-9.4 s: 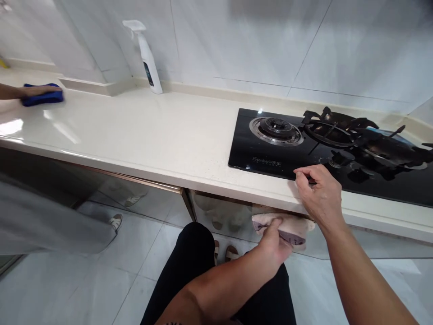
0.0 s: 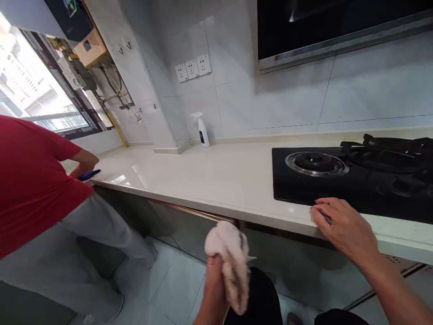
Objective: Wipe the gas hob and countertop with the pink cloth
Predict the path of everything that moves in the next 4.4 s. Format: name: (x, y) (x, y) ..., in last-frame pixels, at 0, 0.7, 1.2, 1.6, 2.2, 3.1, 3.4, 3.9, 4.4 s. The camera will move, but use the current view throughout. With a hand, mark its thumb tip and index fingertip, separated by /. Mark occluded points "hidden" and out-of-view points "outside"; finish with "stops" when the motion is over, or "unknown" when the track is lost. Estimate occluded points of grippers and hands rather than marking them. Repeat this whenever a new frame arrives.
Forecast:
pink cloth: (230, 260) (192, 191) (231, 199) (268, 204) (202, 196) (286, 214) (283, 207) (284, 211) outside
left hand: (232, 250)/(236, 245) (206, 184)/(201, 177) (247, 198)/(243, 187) (295, 218)/(287, 200) (209, 192)/(210, 184) (306, 225)/(304, 209) (288, 215)/(293, 203) (240, 183)/(240, 180) (243, 186)/(241, 184)
right hand: (317, 210)/(314, 212) (313, 209)/(310, 210) (312, 206)/(310, 208) (318, 210)/(310, 207) (318, 220)/(311, 209) (340, 227)/(331, 212) (281, 225)/(282, 201) (272, 222)/(282, 205) outside

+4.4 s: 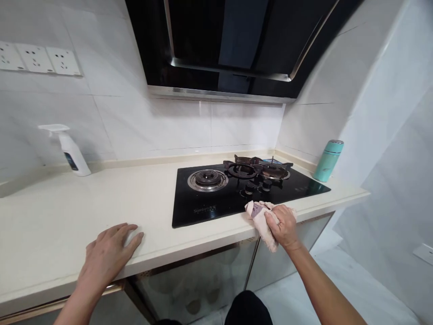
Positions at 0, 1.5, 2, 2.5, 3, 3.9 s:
pink cloth: (266, 222) (237, 195) (208, 201) (197, 218) (247, 212) (273, 205)
right hand: (266, 213)/(269, 222) (232, 190)/(232, 186) (195, 202)/(197, 197) (187, 224)/(188, 216) (236, 211)/(237, 207) (267, 202)/(268, 197)

